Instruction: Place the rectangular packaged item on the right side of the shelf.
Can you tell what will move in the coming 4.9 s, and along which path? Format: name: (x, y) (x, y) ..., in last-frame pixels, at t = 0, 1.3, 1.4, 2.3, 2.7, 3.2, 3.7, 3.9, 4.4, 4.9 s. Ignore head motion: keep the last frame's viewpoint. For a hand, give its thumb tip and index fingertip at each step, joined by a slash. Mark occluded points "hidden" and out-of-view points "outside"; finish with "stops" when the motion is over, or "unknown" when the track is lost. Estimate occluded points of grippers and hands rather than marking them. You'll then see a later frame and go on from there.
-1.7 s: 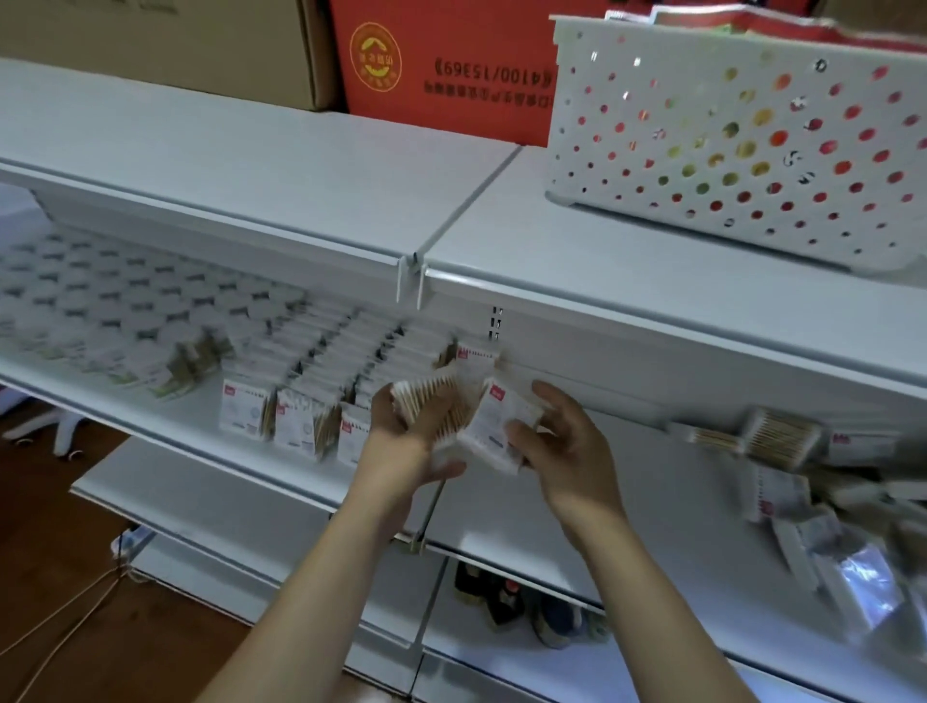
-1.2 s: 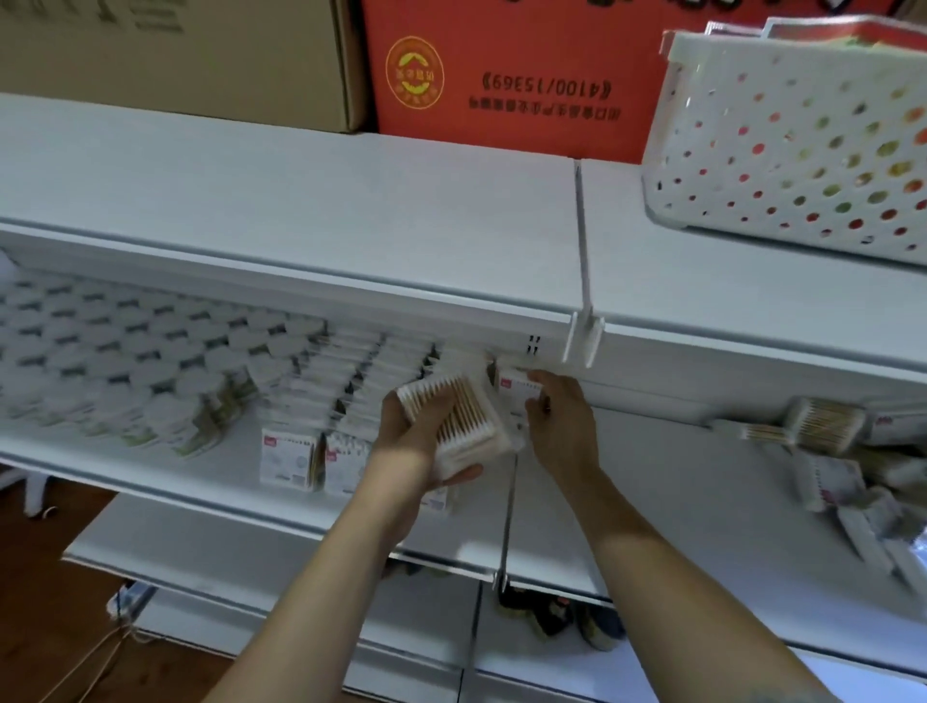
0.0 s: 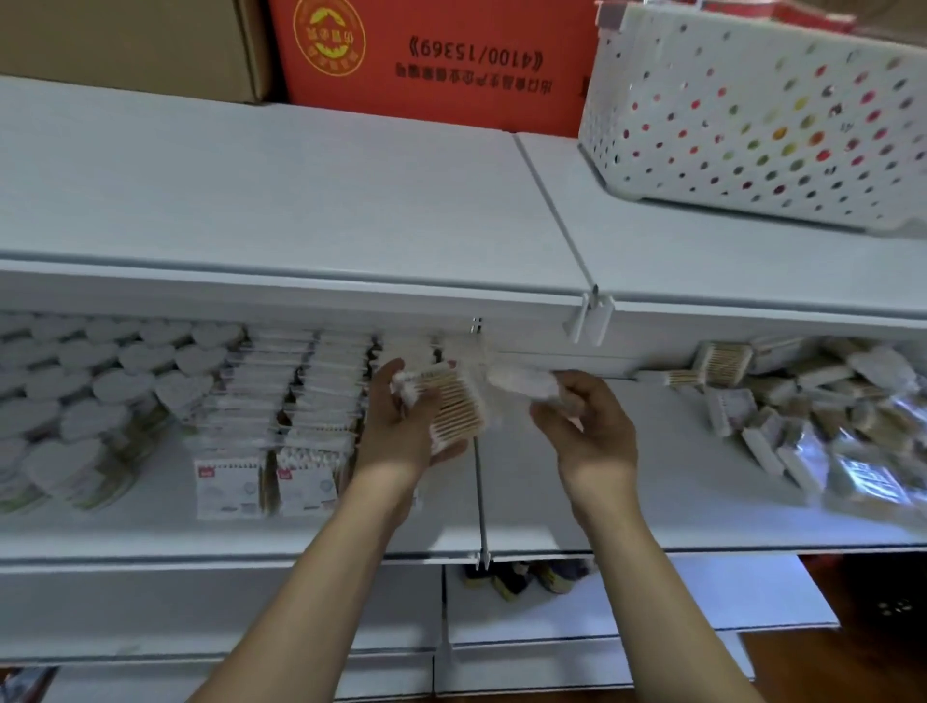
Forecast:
cotton swab pack: (524, 383) (465, 385) (464, 383) hidden hidden hidden hidden hidden hidden hidden
cotton swab pack: (446, 406) (415, 417) (414, 416) (516, 395) (538, 419) (513, 395) (469, 402) (467, 400) hidden hidden
cotton swab pack: hidden hidden hidden hidden (485, 392) (450, 390) (398, 413) (406, 416) (487, 413) (495, 411)
left hand: (432, 390)/(409, 357) (386, 394)/(372, 361) (388, 395)/(372, 360) (508, 388)/(473, 351) (512, 392)/(479, 371) (477, 389)/(445, 366) (377, 391)/(368, 367) (387, 392)/(380, 374) (471, 423)/(490, 388) (476, 412)/(478, 372)
right hand: (532, 407)/(544, 389) (478, 385)/(474, 366) (474, 386)/(473, 367) (553, 438)/(536, 420) (565, 417)/(560, 401) (531, 405)/(540, 389) (491, 399)/(486, 378) (484, 402)/(485, 373) (510, 409)/(503, 398) (503, 418)/(506, 363)

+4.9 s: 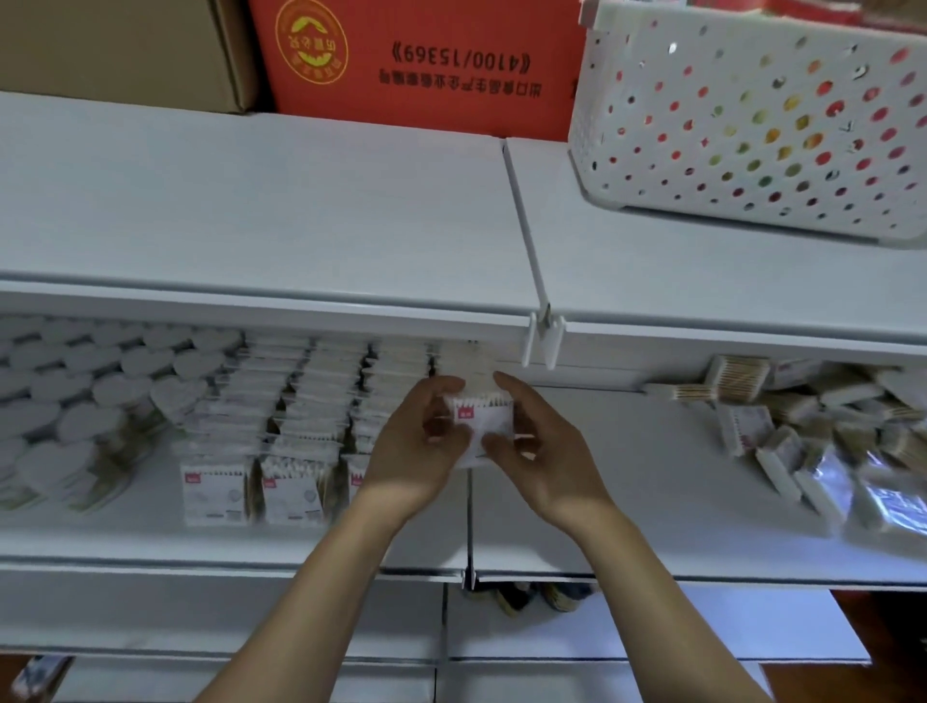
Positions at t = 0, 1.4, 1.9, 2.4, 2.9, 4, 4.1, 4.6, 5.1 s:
bunch of cotton swab packs: hidden hidden hidden (915, 512) (914, 517) (785, 499) (802, 502) (759, 504) (737, 512)
cotton swab pack: hidden hidden (779, 452) (779, 452) (779, 452) (779, 452) (779, 453) (778, 456) (767, 491)
cotton swab pack: (826, 484) (826, 484) (826, 484) (826, 484) (826, 484) (854, 475) (860, 481) (794, 513) hidden
left hand: (462, 427)/(464, 385) (672, 504)/(656, 423) (859, 547)/(826, 479) outside/(906, 517) outside/(885, 500) (797, 486)/(767, 484) (816, 481)/(790, 477) (788, 494)/(760, 482) (750, 491)/(737, 484)
right hand: (489, 434)/(494, 376) (703, 500)/(715, 467) (888, 537)/(899, 487) outside outside (866, 508)/(875, 486) (875, 522)/(877, 493) (805, 480)/(815, 456) (833, 547)/(831, 502)

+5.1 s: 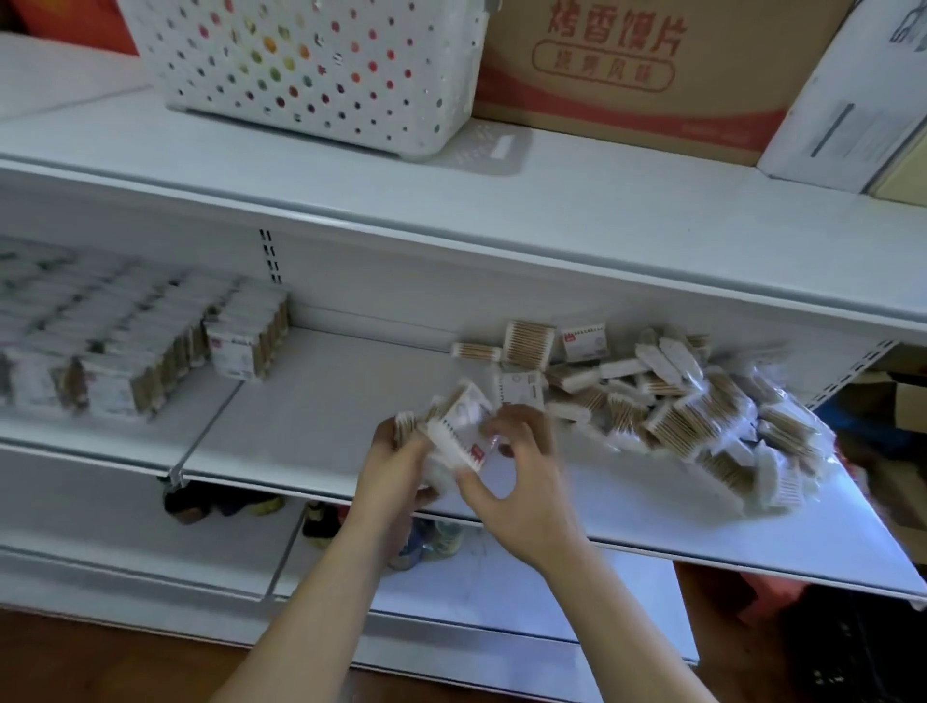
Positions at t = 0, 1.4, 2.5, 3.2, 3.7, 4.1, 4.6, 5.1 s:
bunch of cotton swab packs: (414, 439) (60, 372) (51, 339) (97, 361) (85, 355) (80, 360) (97, 353) (124, 344)
cotton swab pack: (458, 428) (264, 364) (242, 362) hidden hidden hidden hidden hidden
cotton swab pack: hidden (102, 380) (73, 357) (132, 345) (144, 349) (189, 376) (164, 368) (127, 359)
left hand: (427, 421)/(429, 417) (80, 352)/(75, 332) (67, 334)/(63, 296) (93, 329)/(99, 303) (74, 324)/(80, 298) (65, 338)/(67, 312) (93, 329)/(91, 301) (117, 342)/(121, 313)
right hand: (458, 468)/(482, 434) (243, 373)/(266, 359) (226, 373)/(245, 338) (160, 355)/(178, 319) (178, 362)/(176, 313) (217, 381)/(217, 352) (202, 356)/(215, 334) (192, 349)/(204, 324)

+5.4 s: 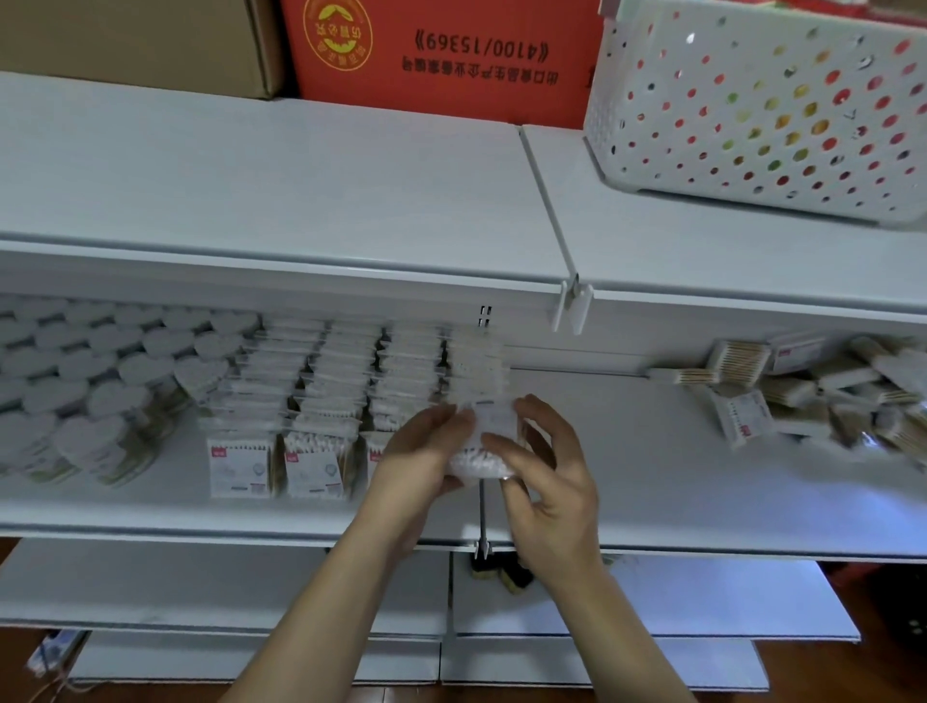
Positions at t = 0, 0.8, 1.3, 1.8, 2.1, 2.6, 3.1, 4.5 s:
bunch of cotton swab packs: (443, 426) (445, 429) (423, 419) (413, 433) (441, 432) (493, 429) (500, 423) (468, 475)
cotton swab pack: (485, 439) (490, 440) (520, 423) (466, 459) (472, 465) hidden hidden hidden
left hand: (465, 409)/(478, 408) (484, 418)/(481, 409) (403, 420)/(417, 394) (395, 436)/(379, 389) (423, 443)/(421, 387) (471, 420)/(468, 404) (489, 439)/(463, 431) (619, 483)/(594, 436)
right hand: (515, 463)/(488, 434) (513, 422)/(513, 389) (540, 421)/(537, 401) (486, 448)/(478, 423) (495, 423)/(492, 404) (525, 461)/(517, 433) (524, 427)/(536, 407) (687, 488)/(710, 455)

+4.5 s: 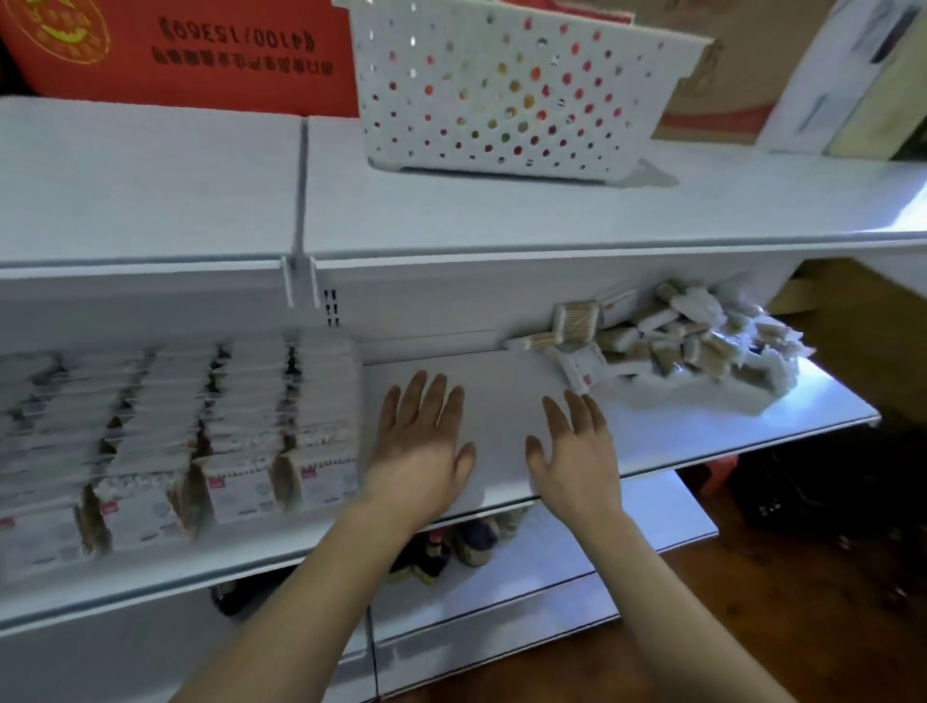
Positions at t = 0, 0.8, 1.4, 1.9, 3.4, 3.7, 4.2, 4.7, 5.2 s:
bunch of cotton swab packs: (582, 367) (591, 373) (512, 396) (537, 380) (602, 399) (589, 391) (561, 412) (414, 462) (420, 442)
cotton swab pack: hidden hidden hidden hidden hidden (617, 339) (558, 382) (435, 425) (465, 396)
left hand: (466, 449)/(446, 411) (585, 380)/(555, 355) (510, 384)/(503, 384) (538, 353)/(535, 366) (596, 383)/(590, 384) (581, 366)/(565, 380) (537, 355)/(531, 373) (410, 414)/(389, 413) (418, 410)/(395, 401)
right hand: (535, 440)/(552, 406) (590, 401)/(603, 376) (548, 350)/(540, 330) (561, 390)/(553, 382) (615, 347)/(604, 347) (630, 359)/(622, 355) (580, 413)/(571, 377) (450, 452)/(455, 424) (488, 404)/(491, 369)

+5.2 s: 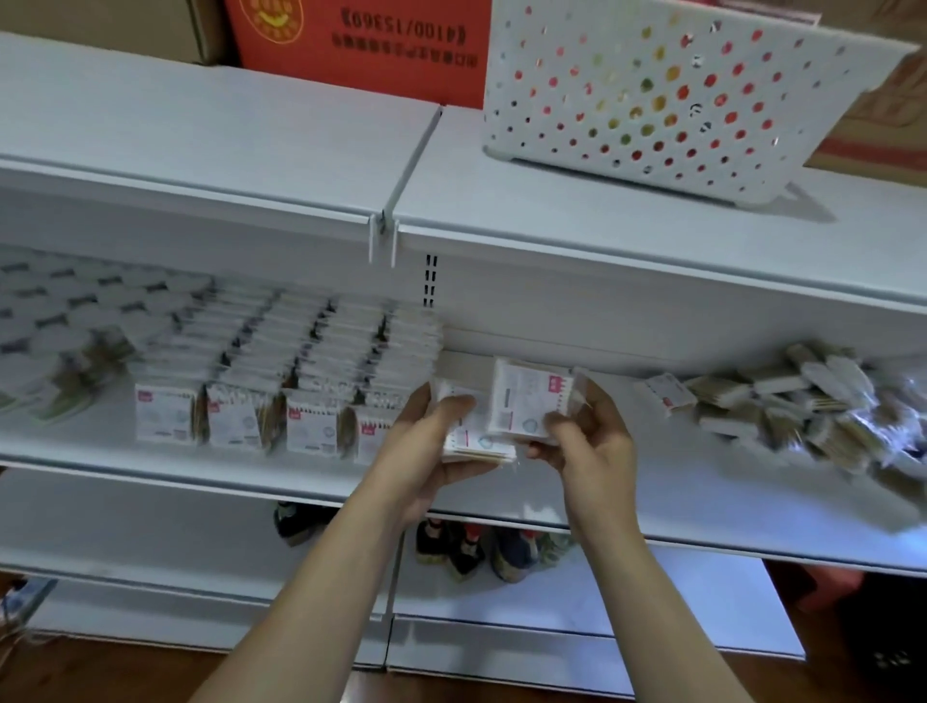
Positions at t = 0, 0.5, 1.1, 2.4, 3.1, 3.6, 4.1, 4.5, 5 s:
bunch of cotton swab packs: (472, 432) (449, 388) (406, 364) (401, 354) (429, 351) (455, 335) (440, 328) (436, 339) (409, 344)
cotton swab pack: (529, 400) (491, 353) (461, 335) hidden hidden hidden hidden hidden hidden
cotton swab pack: hidden hidden hidden hidden (449, 351) (485, 358) (475, 356) (486, 357) (463, 361)
left hand: (477, 400)/(461, 387) (443, 369)/(437, 350) (395, 341)/(406, 338) (383, 338)/(383, 312) (433, 335)/(410, 305) (470, 334)/(451, 306) (460, 338)/(438, 302) (430, 324)/(421, 305) (392, 331)/(391, 306)
right hand: (550, 415)/(562, 381) (512, 355)/(507, 333) (479, 340)/(476, 324) (483, 354)/(479, 333) (488, 339)/(469, 359) (515, 389)/(500, 370) (489, 367)/(500, 344) (490, 371)/(497, 324) (478, 376)/(473, 344)

